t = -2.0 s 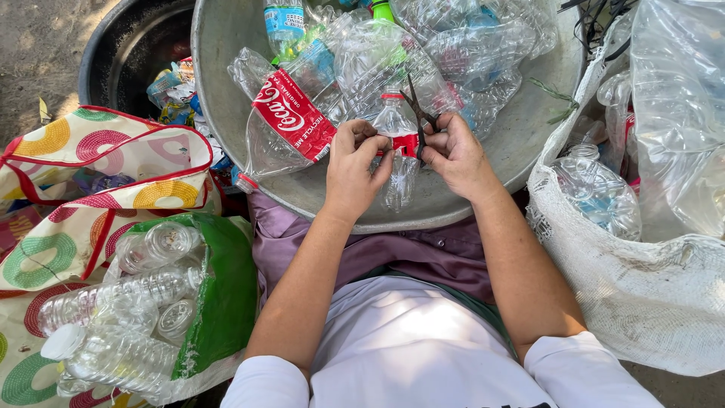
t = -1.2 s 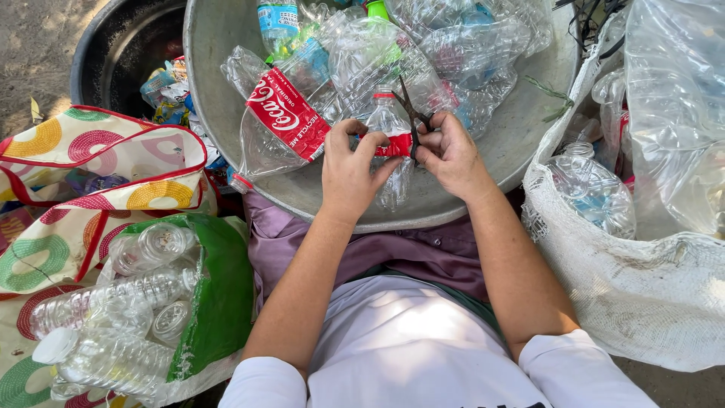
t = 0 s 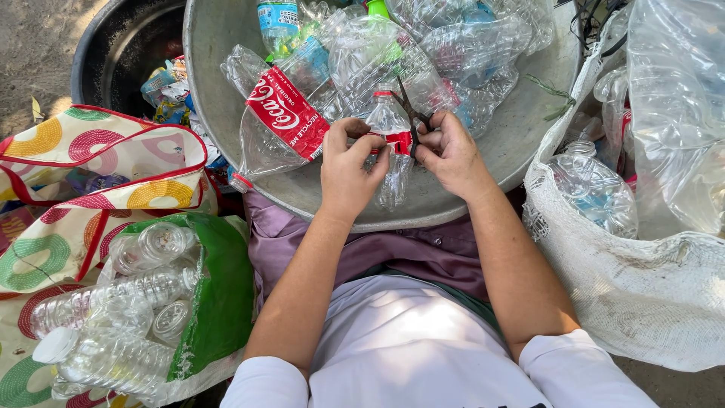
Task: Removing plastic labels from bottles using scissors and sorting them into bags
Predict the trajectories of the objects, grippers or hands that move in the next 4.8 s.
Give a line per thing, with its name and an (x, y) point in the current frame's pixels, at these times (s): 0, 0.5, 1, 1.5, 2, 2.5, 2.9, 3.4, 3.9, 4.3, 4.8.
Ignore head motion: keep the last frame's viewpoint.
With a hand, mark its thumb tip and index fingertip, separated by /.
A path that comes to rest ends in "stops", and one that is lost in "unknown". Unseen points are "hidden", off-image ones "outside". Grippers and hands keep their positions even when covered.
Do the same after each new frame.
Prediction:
dark metal scissors: (411, 114) (412, 115) (414, 115) (414, 113) (416, 111) (420, 110) (426, 107) (430, 107) (435, 110) (434, 120) (426, 110)
narrow red Coca-Cola label: (394, 143) (394, 144) (394, 143) (393, 143) (394, 143) (392, 139) (395, 137) (392, 137) (395, 135) (391, 144) (379, 141)
left hand: (385, 146)/(380, 147) (385, 148)/(380, 147) (384, 148)/(381, 146) (382, 147)/(380, 145) (382, 149)/(380, 147) (366, 144)/(364, 143) (387, 147)/(356, 126) (373, 144)/(352, 127) (369, 143)/(365, 140) (383, 154)/(379, 145) (370, 150)/(369, 147)
right hand: (417, 152)/(423, 129) (417, 152)/(422, 130) (419, 152)/(423, 130) (420, 151)/(424, 131) (420, 152)/(422, 131) (428, 149)/(430, 131) (431, 148)/(438, 128) (432, 148)/(440, 128) (427, 143)/(441, 125) (418, 145)/(432, 125) (418, 148)/(432, 126)

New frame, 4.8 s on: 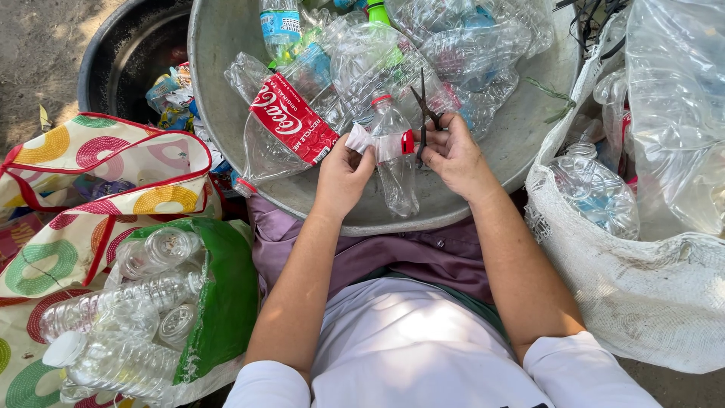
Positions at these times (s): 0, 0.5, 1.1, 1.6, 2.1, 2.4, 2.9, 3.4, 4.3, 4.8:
dark metal scissors: (426, 112) (442, 106) (424, 130) (428, 133) (426, 135) (407, 136) (393, 150) (392, 153) (400, 134) (402, 129)
small clear bottle with red neck ring: (393, 156) (396, 154) (405, 191) stops
narrow red Coca-Cola label: (379, 143) (369, 146) (369, 147) (368, 149) (369, 150) (361, 148) (348, 145) (341, 143) (383, 150) (386, 148)
left hand: (371, 152)/(370, 149) (370, 152)/(370, 147) (368, 153)/(370, 146) (364, 153)/(365, 131) (359, 149)/(366, 129) (354, 148)/(362, 138) (327, 143)/(327, 127) (330, 141)/(322, 128) (376, 166)/(363, 138) (379, 167)/(368, 140)
right hand: (419, 149)/(432, 127) (422, 139)/(442, 118) (410, 162)/(418, 137) (413, 158)/(416, 141) (410, 165)/(414, 143) (408, 172)/(414, 149) (405, 180)/(411, 154) (414, 178)/(418, 151) (416, 171)/(425, 147) (416, 169)/(424, 150)

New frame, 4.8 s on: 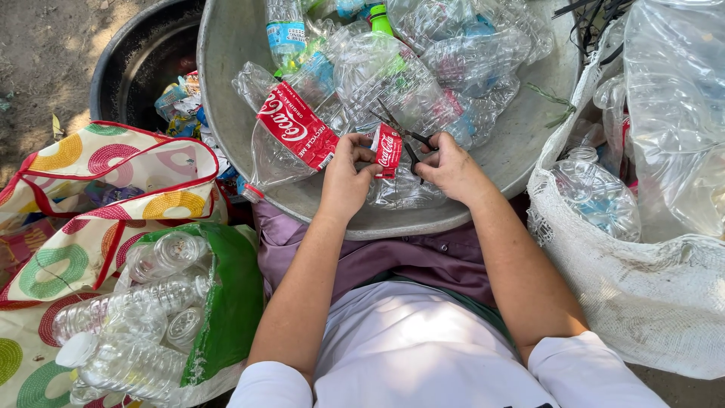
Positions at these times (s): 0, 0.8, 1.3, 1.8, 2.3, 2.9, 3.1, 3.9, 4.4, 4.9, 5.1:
dark metal scissors: (402, 133) (405, 131) (405, 132) (406, 132) (403, 133) (405, 133) (404, 133) (420, 126) (410, 147) (407, 127) (413, 121)
narrow red Coca-Cola label: (386, 151) (387, 151) (385, 152) (387, 156) (385, 156) (372, 149) (376, 148) (397, 173) (387, 169) (378, 162) (377, 158)
left hand: (379, 169)/(368, 143) (380, 166)/(364, 147) (377, 167)/(360, 149) (378, 168)/(362, 153) (378, 167)/(361, 155) (362, 155)/(346, 150) (369, 155)/(350, 150) (386, 176)/(387, 147) (371, 155)/(356, 137) (341, 143)/(316, 140) (327, 141)/(305, 141)
right hand: (417, 171)/(424, 153) (414, 171)/(423, 159) (413, 171)/(424, 160) (412, 172)/(424, 162) (413, 173)/(423, 163) (414, 171)/(425, 161) (416, 171)/(429, 157) (407, 163)/(424, 133) (407, 172)/(416, 146) (417, 167)/(423, 138) (425, 161)/(433, 132)

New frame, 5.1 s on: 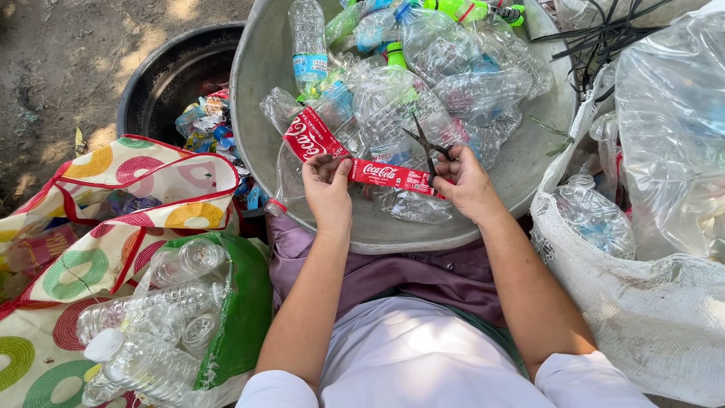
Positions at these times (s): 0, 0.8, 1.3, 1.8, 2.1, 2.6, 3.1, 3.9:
dark metal scissors: (426, 145) (444, 134) (446, 133) (446, 133) (446, 133) (446, 134) (449, 132) (402, 72)
narrow red Coca-Cola label: (391, 177) (393, 171) (394, 172) (394, 172) (394, 173) (394, 172) (395, 173) (335, 123)
left hand: (345, 158)/(325, 157) (344, 158)/(326, 158) (344, 159)/(325, 159) (344, 160)/(325, 161) (343, 160)/(324, 161) (342, 161)/(324, 161) (344, 160)/(325, 160) (260, 108)/(241, 92)
right hand: (435, 182)/(444, 155) (447, 172)/(464, 148) (448, 170)/(465, 149) (445, 168)/(464, 149) (447, 170)/(464, 149) (446, 169)/(463, 149) (447, 168)/(466, 148) (410, 122)/(425, 89)

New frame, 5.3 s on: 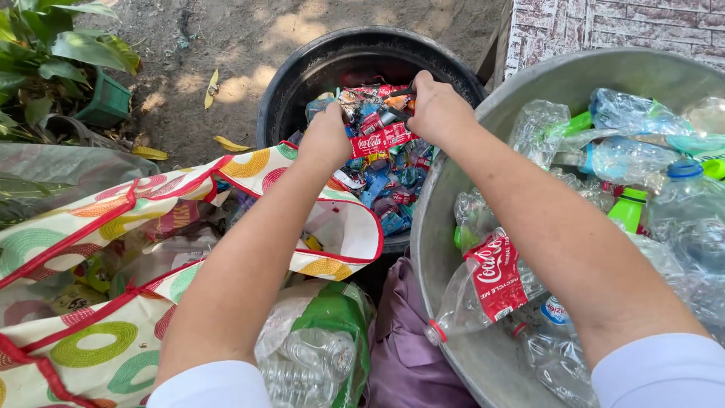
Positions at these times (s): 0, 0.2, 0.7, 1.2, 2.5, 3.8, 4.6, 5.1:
dark metal scissors: (404, 102) (401, 99) (385, 81) (438, 91) (650, 332) (670, 346) (651, 342) (643, 372)
narrow red Coca-Cola label: (381, 139) (384, 136) (378, 101) (378, 101) hidden hidden hidden hidden
large clear bottle with blue neck: (634, 266) (634, 266) (634, 266) (634, 266) (634, 266) (634, 266) (634, 266) (651, 320)
left hand: (339, 140)/(341, 121) (349, 137)/(348, 129) (357, 142)/(354, 142) (366, 144)/(369, 138) (564, 318)/(582, 303) (543, 322)/(543, 286) (547, 339)/(562, 319) (567, 370)/(597, 359)
right hand: (417, 119)/(421, 91) (418, 113)/(423, 91) (410, 110)/(420, 82) (451, 130)/(466, 97) (616, 349)/(619, 347) (633, 351)/(658, 354) (621, 354)/(628, 354) (607, 380)/(611, 369)

